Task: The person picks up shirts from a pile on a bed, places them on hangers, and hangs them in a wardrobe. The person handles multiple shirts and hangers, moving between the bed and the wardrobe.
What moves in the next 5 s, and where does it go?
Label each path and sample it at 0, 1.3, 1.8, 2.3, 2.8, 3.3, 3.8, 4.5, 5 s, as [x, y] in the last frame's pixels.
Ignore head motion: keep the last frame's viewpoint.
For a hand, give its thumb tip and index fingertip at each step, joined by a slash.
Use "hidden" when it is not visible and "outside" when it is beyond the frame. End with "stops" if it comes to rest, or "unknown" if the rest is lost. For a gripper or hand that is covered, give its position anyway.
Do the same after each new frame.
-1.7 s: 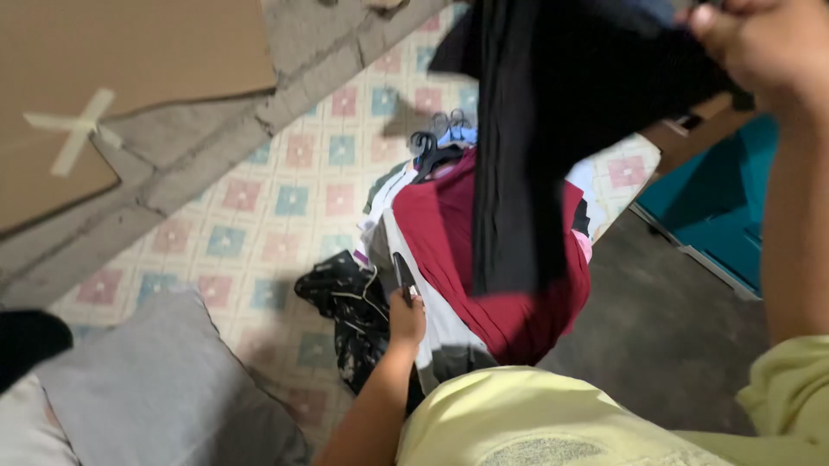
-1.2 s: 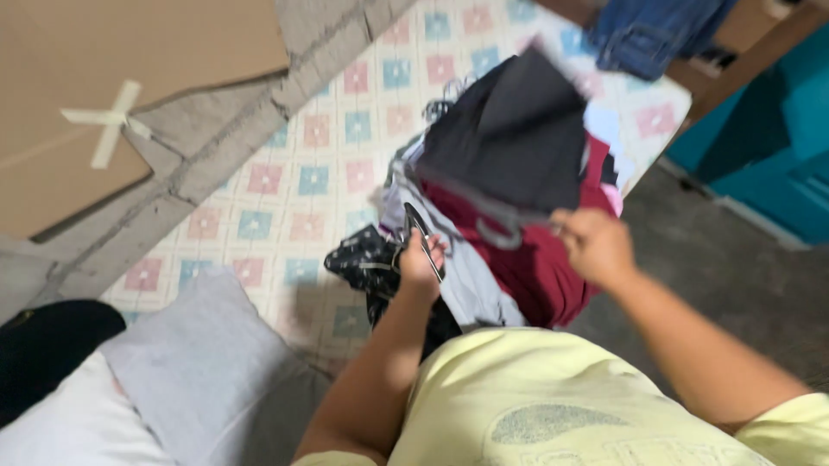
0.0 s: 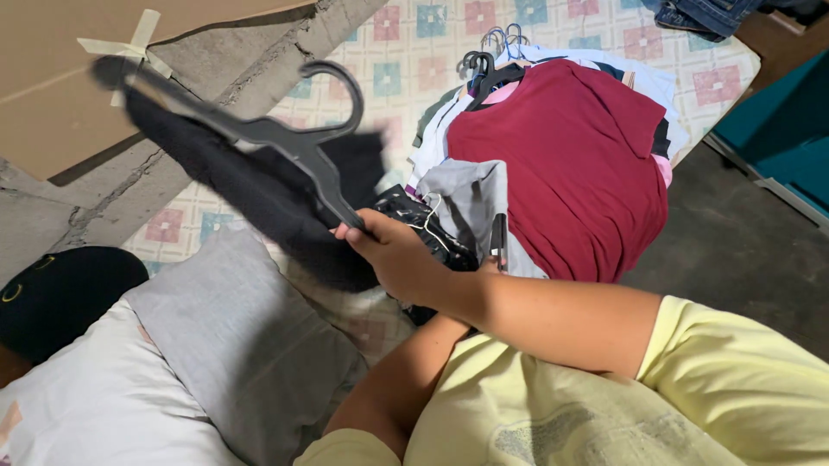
black garment on dark hanger: [266, 188] [375, 231] stops
gray garment on dark hanger: [479, 214] [514, 186] [495, 185] [452, 222] [469, 202] stops
plain red shirt on black hanger: [570, 175] [570, 175] [569, 195] [560, 218] [499, 180] [563, 247] [538, 224] [567, 215] [536, 210]
pink shirt on black hanger: [499, 95] [499, 95] [556, 87] [593, 128] [623, 178] [602, 165] [613, 156] [625, 159] [646, 188]
black shirt on black hanger: hidden hidden hidden [664, 145] [671, 222] [574, 201] [580, 211] [588, 178] [553, 188]
left hand: [497, 270]/[500, 263] [528, 224]/[525, 221] [505, 238]/[505, 232] [441, 267]/[440, 268] [562, 217]/[553, 206] [548, 205]/[537, 194] [556, 216]/[543, 203] [558, 199]/[551, 192] [593, 208]/[576, 199]
right hand: [349, 233]/[344, 237] [583, 166]/[580, 152] [554, 120]/[560, 91] [581, 172]/[577, 157] [566, 234]/[575, 220] [648, 181]/[637, 194] [659, 181]/[653, 193] [635, 191]/[626, 201] [600, 236]/[601, 237]

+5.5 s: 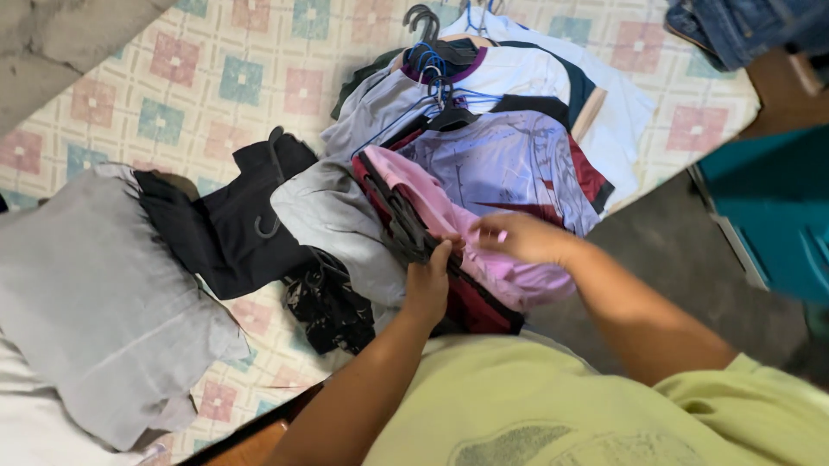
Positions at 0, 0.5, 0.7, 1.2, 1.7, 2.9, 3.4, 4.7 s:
plain red shirt on black hanger: [427, 265] [408, 275] [410, 272] [358, 253] [337, 259] [244, 228] [194, 37] hidden
pink shirt on black hanger: [460, 233] [441, 231] [441, 232] [330, 206] [305, 219] [300, 139] [351, 191] outside
black shirt on black hanger: [447, 272] [435, 287] [443, 287] hidden hidden [295, 191] hidden outside
lavender printed jersey: [505, 168] [476, 168] [461, 172] [428, 227] [421, 249] [334, 199] [356, 227] hidden
black plastic hanger: [452, 116] [451, 98] [432, 138] [367, 245] [345, 257] hidden outside hidden
maroon lettered jersey on white hanger: [587, 175] [587, 175] [587, 175] [587, 175] [427, 195] [435, 96] [397, 231] [558, 368]
left hand: [448, 247]/[447, 243] [407, 250]/[416, 254] [414, 246]/[423, 252] [407, 239]/[397, 234] [399, 257]/[389, 253] outside outside unknown
right hand: [479, 247]/[474, 234] [501, 123]/[502, 109] [495, 168]/[495, 157] [450, 278]/[447, 266] [426, 147]/[435, 144] outside [328, 83]/[312, 29] [577, 34]/[513, 33]

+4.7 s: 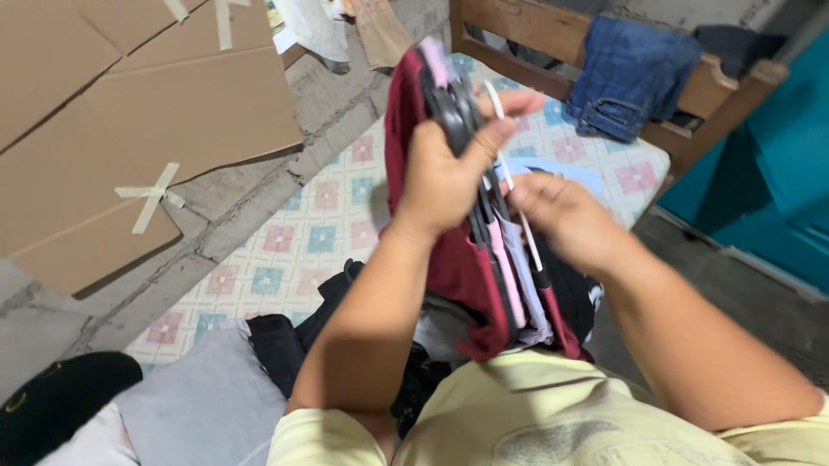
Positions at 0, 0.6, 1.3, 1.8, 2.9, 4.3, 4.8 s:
plain red shirt on black hanger: [453, 259] [424, 277] [477, 270] [461, 269] [481, 275] [506, 295] [512, 293]
pink shirt on black hanger: [505, 272] [503, 262] [501, 254] [610, 96] [558, 233] [548, 292] [565, 305]
black shirt on black hanger: [495, 278] [492, 274] [489, 269] hidden [494, 286] [537, 296] [549, 302]
lavender printed jersey: [525, 278] [463, 244] [558, 242] [545, 244] [620, 274] [615, 307] [618, 316]
black plastic hanger: [477, 142] [515, 113] [532, 152] [541, 140] [691, 195] [640, 247] [637, 245]
maroon lettered jersey on white hanger: [554, 304] [572, 238] [701, 269] [728, 250] [656, 301] [680, 386] [709, 399]
left hand: [503, 113]/[519, 95] outside [544, 78]/[564, 70] [495, 103]/[521, 88] [554, 117]/[565, 99] [583, 159]/[569, 153] [606, 196]/[586, 174]
right hand: [513, 191]/[496, 195] [621, 209]/[602, 200] outside outside [662, 258]/[683, 226] [634, 270]/[633, 275] [639, 275]/[642, 283]

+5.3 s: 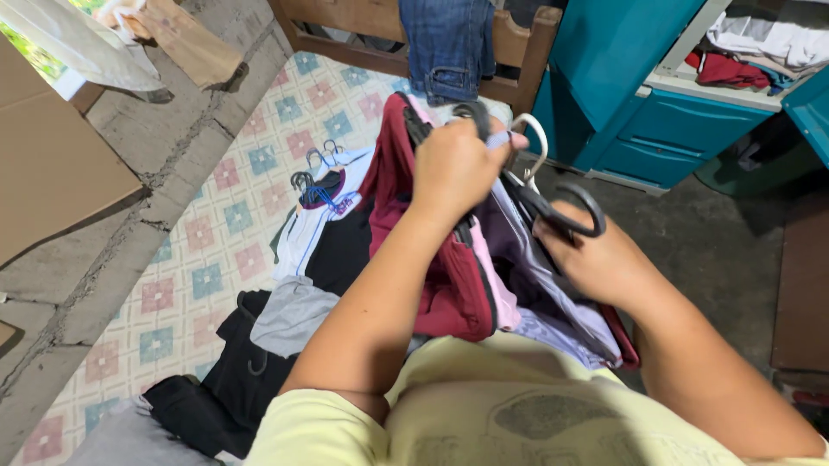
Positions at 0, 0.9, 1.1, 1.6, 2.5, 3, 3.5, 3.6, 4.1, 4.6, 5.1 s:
plain red shirt on black hanger: [447, 278] [449, 265] [420, 263] [406, 272] [430, 278] [426, 270] [441, 274] [440, 274] [435, 274] [433, 272] [392, 258]
pink shirt on black hanger: [492, 278] [499, 250] [467, 268] [439, 274] [464, 277] [476, 284] [486, 281] [485, 281] [480, 274] [484, 287] [438, 262]
black shirt on black hanger: [479, 278] hidden hidden hidden hidden [457, 281] [475, 279] [474, 279] [467, 274] [464, 284] [414, 266]
lavender printed jersey: [544, 278] [532, 233] [519, 220] [469, 231] [561, 199] [512, 217] [505, 218] [504, 218] [493, 216] [497, 210] [477, 200]
black plastic hanger: [534, 207] [660, 151] [742, 168] [703, 147] [741, 192] [763, 165] [724, 170] [737, 165] [808, 151] [680, 174] [573, 183]
maroon lettered jersey on white hanger: [615, 330] [605, 232] [657, 207] [645, 282] [665, 227] [609, 276] [593, 284] [593, 277] [600, 233] [617, 250] [630, 305]
left hand: [522, 134]/[488, 137] [480, 123]/[475, 123] [447, 122]/[449, 119] [497, 164]/[492, 155] [470, 185]/[464, 160] [470, 171]/[474, 159] [512, 157]/[497, 161] [510, 152]/[496, 156] [490, 148]/[487, 151] [518, 138]/[520, 140] [423, 90]/[428, 88]
right hand: [536, 233]/[540, 228] [657, 190]/[652, 177] [823, 149]/[791, 168] [679, 160]/[694, 134] outside/[797, 188] [770, 166]/[742, 165] [700, 172]/[689, 164] [692, 176]/[690, 159] outside/[797, 162] [641, 188]/[657, 181] [612, 216]/[619, 208]

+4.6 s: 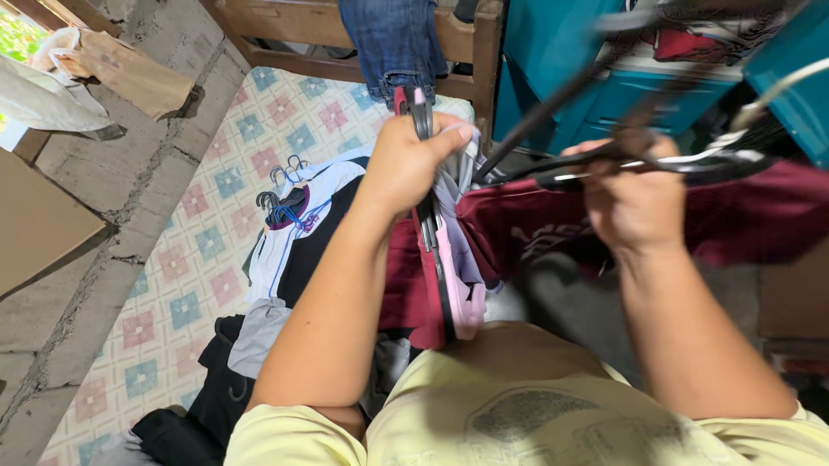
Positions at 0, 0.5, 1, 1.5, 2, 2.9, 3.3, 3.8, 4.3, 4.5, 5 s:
plain red shirt on black hanger: [408, 278] [365, 271] [378, 275] [388, 282] [389, 276] [448, 262] [469, 241] [413, 249] [448, 218] [468, 204] [530, 95]
pink shirt on black hanger: [460, 285] [411, 267] [416, 269] [420, 262] [432, 265] [530, 251] [551, 220] [448, 248] [475, 237] [543, 132] [566, 75]
black shirt on black hanger: [440, 285] [388, 275] [401, 274] [400, 269] [415, 268] [520, 257] [536, 219] [426, 251] [460, 220] [496, 174] hidden
lavender printed jersey: [460, 207] [438, 201] [469, 200] [437, 188] [469, 171] [545, 121] [556, 177] [514, 187] [617, 186] [595, 171] [516, 192]
black plastic hanger: [628, 142] [531, 167] [530, 153] [515, 112] [504, 115] [490, 83] [473, 66] [507, 95] [590, 63] [570, 90] hidden
maroon lettered jersey on white hanger: [583, 227] [605, 278] [612, 248] [607, 230] [597, 227] [651, 251] [696, 239] [727, 228] [639, 295] [656, 273] [693, 256]
left hand: [466, 134]/[470, 135] [364, 104]/[371, 100] [418, 102]/[411, 93] [381, 133]/[373, 130] [360, 133]/[362, 128] [521, 98]/[493, 58] [501, 9]/[496, 64] [515, 4]/[532, 40] outside/[615, 13] [559, 32]/[568, 63] [548, 92]/[549, 113]
right hand: [595, 162]/[609, 153] [574, 194]/[579, 185] [554, 178]/[565, 150] [670, 135]/[662, 115] [652, 112]/[648, 125] [640, 116]/[638, 129] [684, 174]/[668, 168] [676, 208]/[670, 196] [748, 219]/[715, 222] [769, 204]/[745, 206] [746, 218]/[735, 205]

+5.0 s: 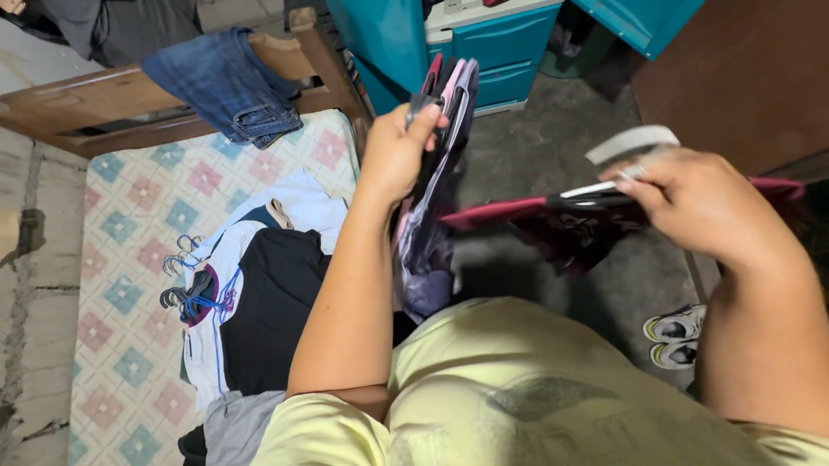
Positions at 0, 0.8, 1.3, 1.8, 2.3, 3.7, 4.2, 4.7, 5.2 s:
plain red shirt on black hanger: [421, 116] hidden hidden [457, 132] [430, 121] [494, 166] [494, 163] [480, 114] [425, 117]
pink shirt on black hanger: [447, 93] hidden hidden [483, 138] [449, 117] [512, 175] [512, 173] [455, 204] [399, 233]
lavender printed jersey: [434, 207] [437, 272] [406, 286] [408, 268] [427, 246] [440, 231] [445, 224] [398, 264] [430, 217]
maroon lettered jersey on white hanger: [596, 227] [539, 235] [536, 229] [553, 218] [538, 216] [510, 239] [535, 238] [561, 216] [573, 184]
left hand: [435, 111]/[443, 129] [533, 207]/[514, 226] [483, 192]/[470, 194] [441, 164]/[420, 161] [439, 150]/[425, 153] [480, 157]/[455, 184] [473, 167]/[449, 189] [433, 136]/[432, 152] [427, 133]/[418, 154]
right hand: [624, 184]/[614, 175] [511, 175]/[526, 171] [565, 151]/[588, 154] [627, 123]/[636, 133] [617, 141]/[621, 146] [546, 166]/[553, 166] [569, 149]/[572, 155] [678, 95]/[670, 112] [755, 49]/[728, 85]

